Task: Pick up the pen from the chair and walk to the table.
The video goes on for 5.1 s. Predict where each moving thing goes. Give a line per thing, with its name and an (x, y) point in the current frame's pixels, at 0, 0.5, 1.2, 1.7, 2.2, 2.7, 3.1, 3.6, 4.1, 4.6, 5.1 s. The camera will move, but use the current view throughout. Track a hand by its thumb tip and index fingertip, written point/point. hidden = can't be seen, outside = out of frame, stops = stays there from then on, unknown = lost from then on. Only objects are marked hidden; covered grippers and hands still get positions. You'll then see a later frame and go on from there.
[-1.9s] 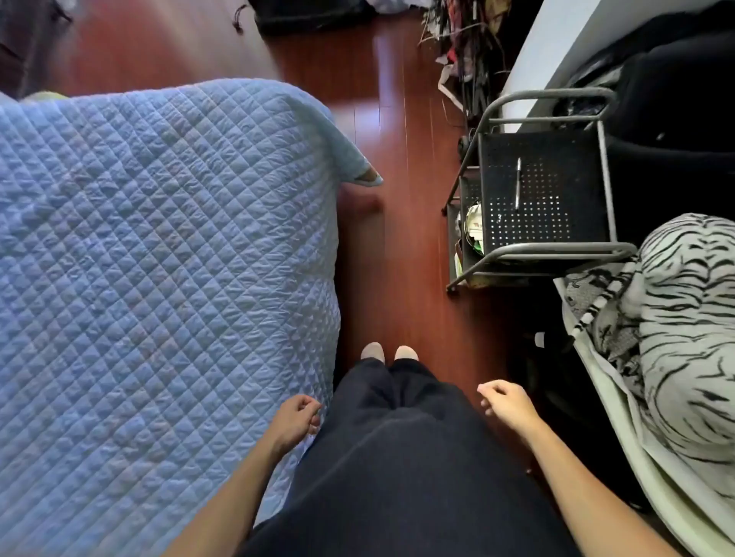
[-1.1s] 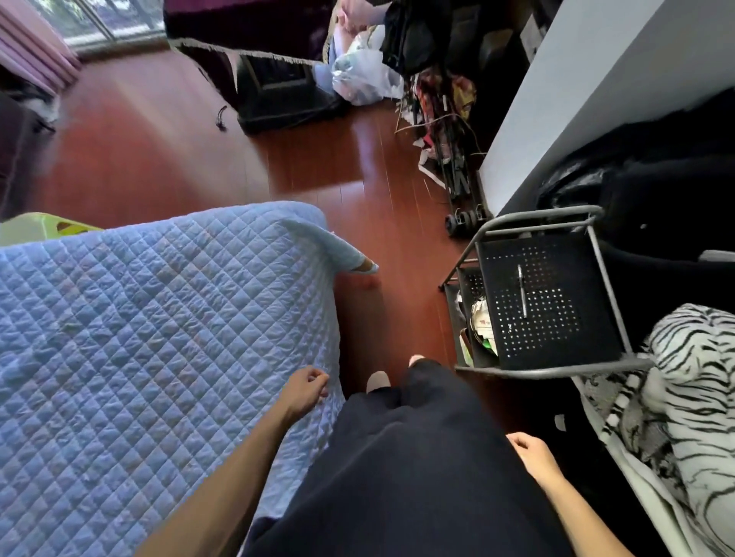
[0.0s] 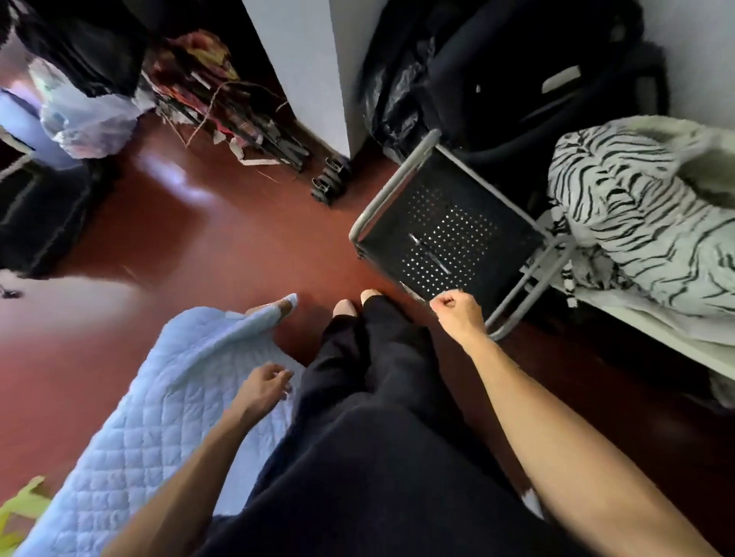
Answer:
pen barrel with dark grip: (433, 257) (433, 255) (430, 256) (390, 300) (320, 280) (184, 214) (50, 155) outside outside outside outside
clear pen cap with clip: (415, 239) (416, 241) (418, 242) (365, 260) (276, 257) (140, 195) (6, 149) outside outside outside outside
left hand: (285, 376)/(288, 386) (319, 319)/(320, 327) (312, 326)/(314, 334) (274, 367)/(282, 371) (249, 445)/(251, 448) (103, 359)/(101, 362) outside outside outside outside outside
right hand: (435, 307)/(432, 308) (425, 255)/(432, 251) (424, 257)/(431, 256) (372, 282)/(373, 287) (288, 272)/(287, 280) (139, 205)/(137, 212) outside outside outside outside outside

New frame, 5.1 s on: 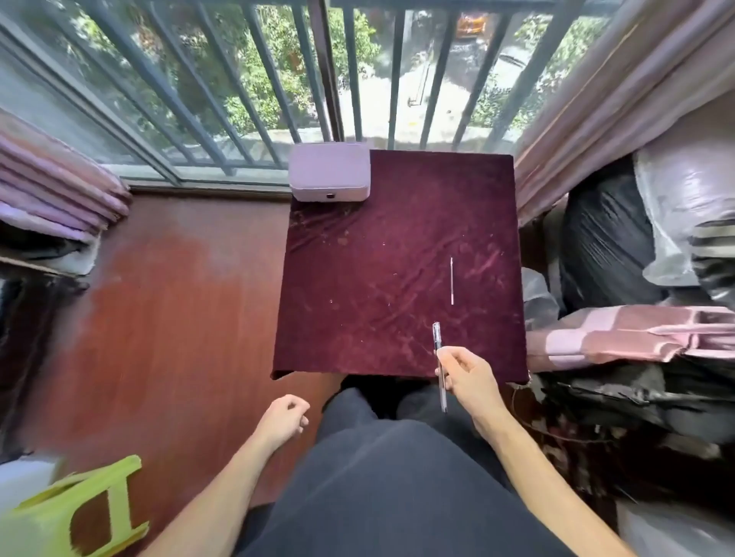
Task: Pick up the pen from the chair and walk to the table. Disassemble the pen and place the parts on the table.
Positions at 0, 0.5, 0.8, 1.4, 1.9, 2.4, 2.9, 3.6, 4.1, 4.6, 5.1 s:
pen barrel with dark grip: (441, 377) (414, 344) (396, 337) (390, 336) (394, 313) (398, 313) (393, 313) (382, 307) stops
clear pen cap with clip: (436, 333) (416, 306) (394, 307) (395, 311) (400, 303) (401, 309) (395, 310) (392, 282) (383, 252) stops
left hand: (301, 411)/(305, 418) (385, 333)/(392, 337) (394, 317)/(403, 318) (391, 320)/(398, 324) (395, 309)/(402, 313) (400, 312)/(405, 323) (394, 311)/(400, 319) (386, 302)/(389, 304) stops
right hand: (441, 354)/(433, 359) (416, 326)/(412, 328) (397, 326)/(392, 326) (403, 323)/(397, 324) (403, 308)/(398, 305) (403, 306)/(399, 306) (398, 306)/(393, 308) (394, 282)/(394, 279) (381, 246)/(384, 244) (381, 245)/(385, 244) (386, 242)/(389, 241)

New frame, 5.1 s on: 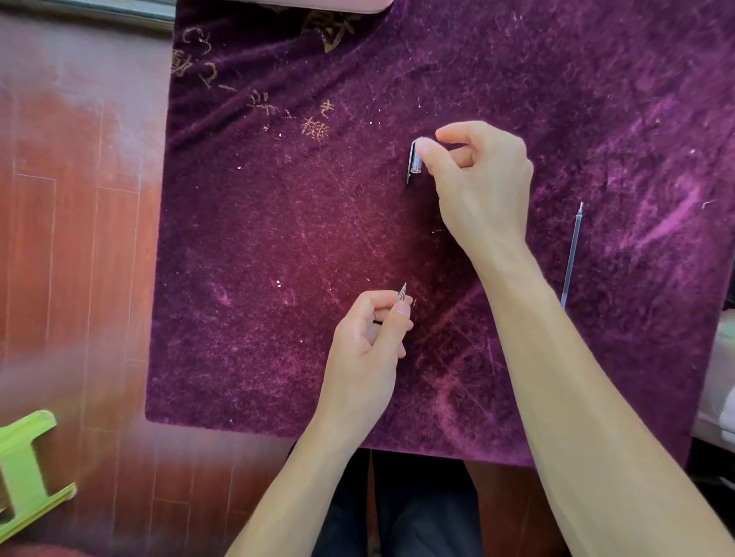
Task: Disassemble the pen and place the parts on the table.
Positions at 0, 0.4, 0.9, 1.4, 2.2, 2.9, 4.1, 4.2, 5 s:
pen barrel with dark grip: (394, 315) (406, 329) (443, 345) (448, 364) (454, 367) (440, 357) (412, 326) (410, 319) (404, 302)
small metal pen tip cone: (402, 292) (429, 304) (464, 320) (461, 349) (457, 347) (454, 345) (477, 170) (470, 157) (441, 163)
thin ink cartridge: hidden hidden hidden hidden hidden hidden (424, 299) (420, 293) (415, 278)
left hand: (401, 303)/(414, 303) (419, 318)/(434, 315) (445, 349)/(455, 344) (444, 358)/(470, 376) (444, 359)/(478, 382) (433, 357)/(456, 362) (404, 327)/(429, 325) (404, 321)/(426, 320) (396, 305)/(422, 302)
right hand: (430, 136)/(437, 135) (428, 300)/(425, 301) (459, 324)/(454, 329) (474, 343)/(457, 340) (467, 339)/(456, 341) (465, 335)/(440, 328) (470, 174)/(472, 163) (464, 161)/(468, 154) (438, 167)/(437, 149)

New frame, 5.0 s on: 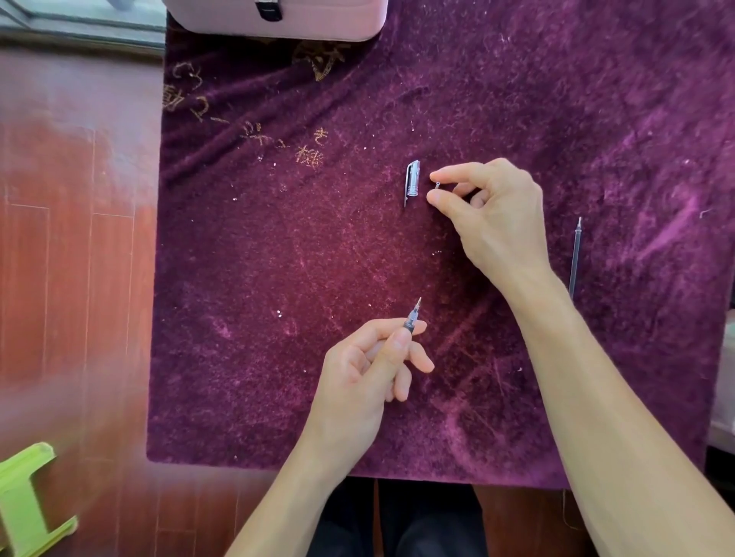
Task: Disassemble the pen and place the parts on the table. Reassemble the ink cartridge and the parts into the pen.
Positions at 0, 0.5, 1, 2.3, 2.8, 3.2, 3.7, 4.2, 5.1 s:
pen barrel with dark grip: (408, 330) (407, 332) (411, 336) (443, 374) (463, 360) (480, 332) (483, 329) (478, 337) (466, 348)
thin ink cartridge: (418, 304) (417, 311) (423, 316) (497, 414) (637, 379) (716, 307) (693, 300) (684, 340) (684, 340)
thin ink cartridge: (575, 261) (575, 261) (575, 261) (575, 261) (575, 261) (575, 261) (575, 261) (575, 261) (552, 269)
left hand: (400, 333)/(426, 328) (399, 336)/(422, 332) (404, 341)/(427, 337) (438, 379)/(455, 371) (455, 364)/(477, 360) (474, 335)/(495, 334) (479, 332)/(498, 330) (474, 342)/(492, 338) (458, 354)/(481, 350)
right hand: (434, 189)/(432, 171) (435, 191)/(436, 173) (436, 194)/(442, 166) (470, 325)/(464, 331) (554, 217)/(538, 228) (639, 211)/(632, 210) (627, 220)/(622, 218) (623, 214)/(613, 219) (583, 216)/(576, 230)

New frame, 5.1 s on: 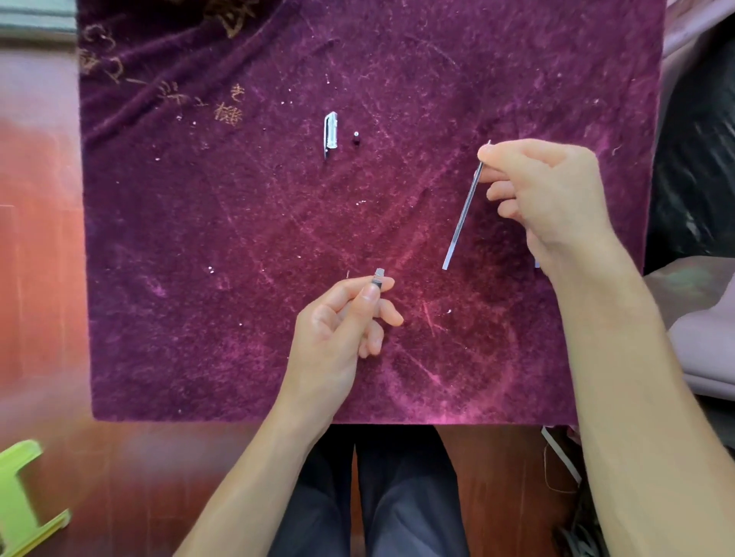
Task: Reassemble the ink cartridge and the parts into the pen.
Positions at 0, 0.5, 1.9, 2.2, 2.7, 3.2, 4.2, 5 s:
pen barrel with dark grip: (377, 284) (354, 292) (354, 290) (348, 287) (346, 278) (338, 258) (333, 262) (342, 275)
small metal pen tip cone: (356, 137) (356, 137) (356, 137) (356, 137) (356, 137) (356, 137) (354, 218) (348, 253)
thin ink cartridge: (465, 209) (391, 226) (364, 252) (353, 264) (350, 263) (345, 236) (340, 240) hidden
left hand: (369, 289)/(392, 285) (344, 298)/(367, 293) (346, 295)/(367, 290) (340, 293)/(361, 287) (337, 284)/(359, 282) (332, 261)/(353, 257) (327, 266)/(348, 262) (332, 281)/(355, 279)
right hand: (484, 152)/(479, 166) (422, 175)/(414, 190) (376, 220)/(374, 224) (364, 245)/(359, 249) (359, 261)/(350, 262) (373, 166)/(378, 155) (365, 215)/(358, 206) (357, 258)/(349, 243)

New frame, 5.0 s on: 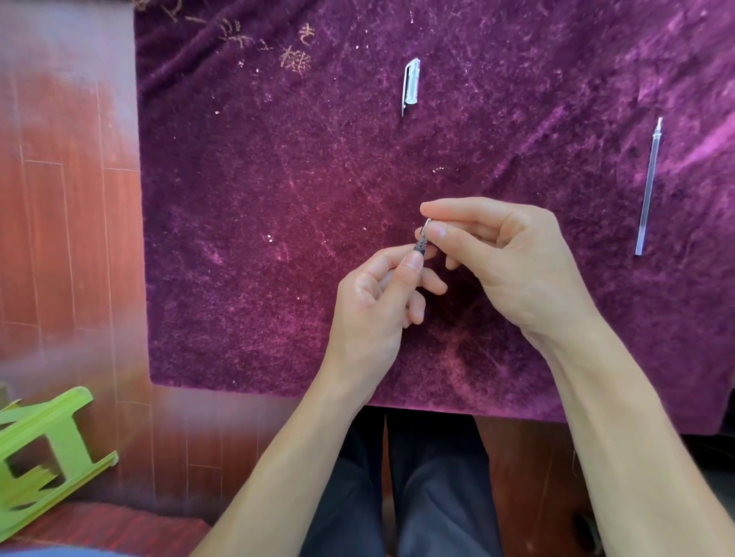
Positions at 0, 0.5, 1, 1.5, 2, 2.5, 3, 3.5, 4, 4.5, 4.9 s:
pen barrel with dark grip: (418, 251) (425, 251) (428, 249) (434, 254) (428, 251) (416, 241) (394, 232) (384, 257) (424, 253) (439, 266) (433, 269)
clear pen cap with clip: (411, 84) (411, 84) (411, 84) (411, 84) (411, 84) (411, 84) (411, 84) (415, 84) (454, 185) (473, 205) (454, 224)
small metal pen tip cone: (426, 227) (432, 235) (433, 235) (439, 240) (434, 236) (416, 218) (399, 200) (389, 196) (435, 221) (452, 236) (447, 237)
left hand: (408, 258)/(431, 257) (414, 259)/(436, 257) (416, 252)/(449, 274) (425, 258)/(453, 254) (418, 256)/(437, 251) (416, 249)/(426, 239) (394, 242)/(413, 223) (386, 239)/(400, 218) (416, 259)/(433, 251) (430, 275)/(445, 269) (425, 278)/(437, 270)
right hand: (437, 234)/(429, 215) (437, 233)/(425, 233) (438, 226)/(417, 226) (442, 231)/(424, 231) (441, 227)/(423, 229) (421, 216)/(414, 220) (402, 53)/(423, 40) (404, 70)/(413, 60) (467, 175)/(462, 156) (490, 194)/(487, 173) (466, 211)/(465, 191)

